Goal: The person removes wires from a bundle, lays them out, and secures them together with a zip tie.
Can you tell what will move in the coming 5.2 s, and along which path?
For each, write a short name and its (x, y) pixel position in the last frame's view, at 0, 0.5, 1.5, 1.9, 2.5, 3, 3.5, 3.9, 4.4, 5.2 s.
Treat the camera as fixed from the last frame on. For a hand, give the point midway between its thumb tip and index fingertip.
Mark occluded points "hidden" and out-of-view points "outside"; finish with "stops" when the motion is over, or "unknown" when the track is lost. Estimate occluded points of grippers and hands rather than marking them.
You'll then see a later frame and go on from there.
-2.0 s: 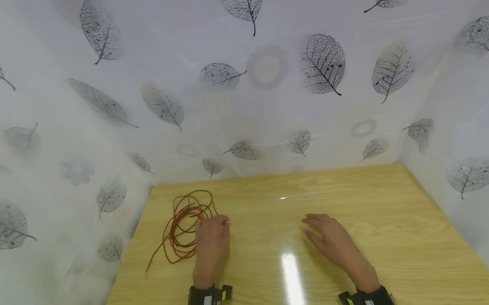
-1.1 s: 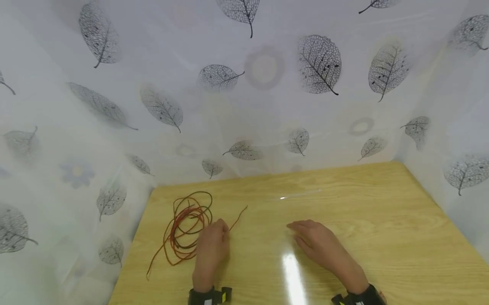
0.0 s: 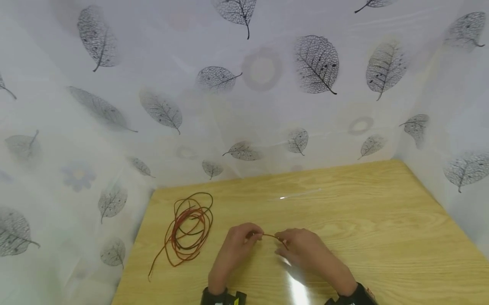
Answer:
short red wire: (264, 235) (276, 235) (290, 240) (287, 234) stops
long red wire: (165, 246) (165, 246) (165, 246) (165, 246) (165, 246) (165, 246) (165, 247) (175, 247) stops
black wire: (209, 193) (209, 193) (209, 193) (209, 193) (209, 193) (211, 196) (221, 200) (232, 203) (233, 204) (226, 202)
coiled bundle of red wire: (189, 231) (189, 231) (189, 231) (189, 231) (189, 231) (191, 226) (197, 232) (208, 234) stops
left hand: (262, 236) (256, 234) (266, 248) (266, 245) (212, 224) (199, 234) (203, 221) (210, 219) (215, 220) (208, 226)
right hand: (277, 244) (294, 239) (311, 235) (311, 236) (309, 231) (302, 233) (285, 232) (252, 233) (226, 231) (222, 218)

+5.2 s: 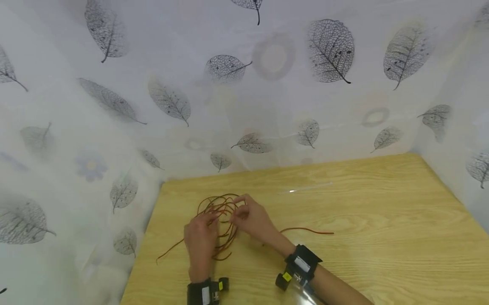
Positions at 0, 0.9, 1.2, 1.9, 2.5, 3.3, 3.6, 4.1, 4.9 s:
medium red wire: (222, 213) (245, 216) (250, 212) (265, 208) (294, 212) (302, 221) (302, 225) (303, 225) (302, 221)
coiled bundle of red wire: (219, 228) (205, 229) (205, 229) (212, 225) stops
left hand: (217, 218) (246, 211) (248, 218) (238, 217) (245, 224) (245, 231) (244, 234) (247, 237) (247, 242)
right hand: (231, 211) (252, 220) (264, 208) (324, 195) (356, 203) (376, 214) (374, 219) (372, 224) (373, 231)

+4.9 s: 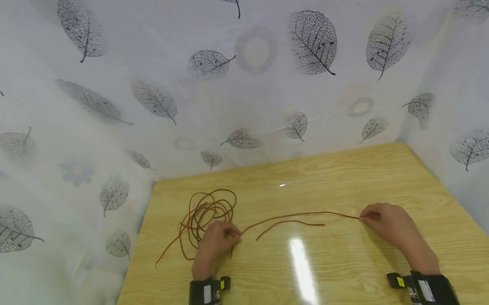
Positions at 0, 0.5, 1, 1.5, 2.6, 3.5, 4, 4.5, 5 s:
long red wire: (179, 236) (179, 236) (179, 236) (179, 236) (177, 235) (201, 203) (197, 201) (193, 200) (186, 204)
coiled bundle of red wire: (204, 223) (204, 223) (204, 223) (204, 223) (206, 226) (208, 230) (207, 233) stops
left hand: (240, 238) (239, 243) (242, 242) (238, 237) (214, 219) (195, 206) (191, 204) (195, 205) (202, 218)
right hand: (362, 220) (361, 223) (358, 222) (360, 224) (306, 208) (220, 212) (203, 203) (202, 200) (205, 188)

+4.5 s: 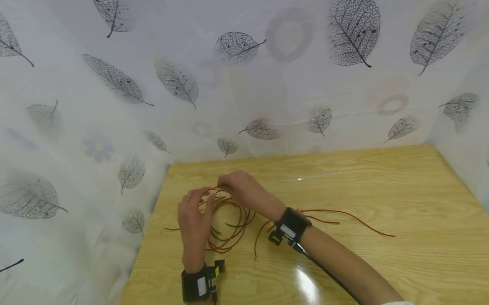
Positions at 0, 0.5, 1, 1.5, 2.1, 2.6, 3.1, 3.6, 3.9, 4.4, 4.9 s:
long red wire: (211, 189) (205, 192) (234, 177) (266, 174) (322, 157) (298, 177) (307, 189) (336, 172) (343, 178) (329, 196) (327, 207)
coiled bundle of red wire: (225, 224) (225, 224) (210, 228) (201, 230) (198, 232) (193, 235) stops
left hand: (212, 194) (216, 206) (198, 212) (188, 217) (188, 214) (255, 189) (252, 197) (230, 196) (222, 196) unknown
right hand: (219, 189) (224, 177) (253, 156) (299, 148) (344, 142) (299, 178) (296, 180) (336, 162) (375, 166) (399, 189) (384, 207)

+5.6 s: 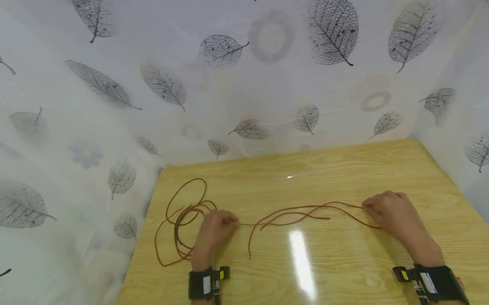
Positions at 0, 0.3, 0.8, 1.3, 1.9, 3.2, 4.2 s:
long red wire: (307, 214) (304, 216) (297, 218) stops
black wire: hidden hidden (175, 231) (174, 233) (178, 241) (198, 206) (229, 198)
coiled bundle of red wire: (184, 233) (184, 233) (184, 233) (184, 233) (184, 233) (193, 238) (197, 238)
left hand: (237, 224) (236, 221) (217, 220) (209, 218) (209, 202) (187, 201) (190, 205)
right hand: (365, 209) (352, 204) (302, 204) (259, 216) (218, 221) (230, 215) (311, 181)

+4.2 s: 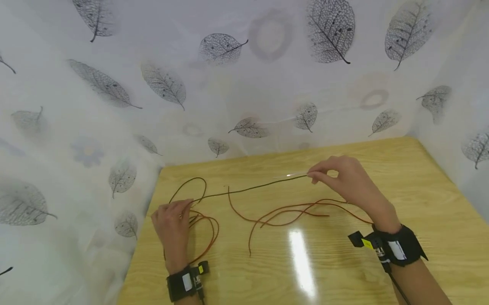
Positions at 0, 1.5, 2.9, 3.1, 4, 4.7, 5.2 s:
black wire: (229, 192) (309, 203) (311, 194) stops
black wire: (199, 178) (199, 178) (199, 178) (199, 178) (202, 181) (205, 195) (199, 196)
left hand: (190, 203) (225, 219) (199, 205) (198, 202) (195, 195) (216, 192) (225, 203)
right hand: (310, 178) (380, 198) (316, 194) (290, 204) (260, 213) (219, 201) (225, 198)

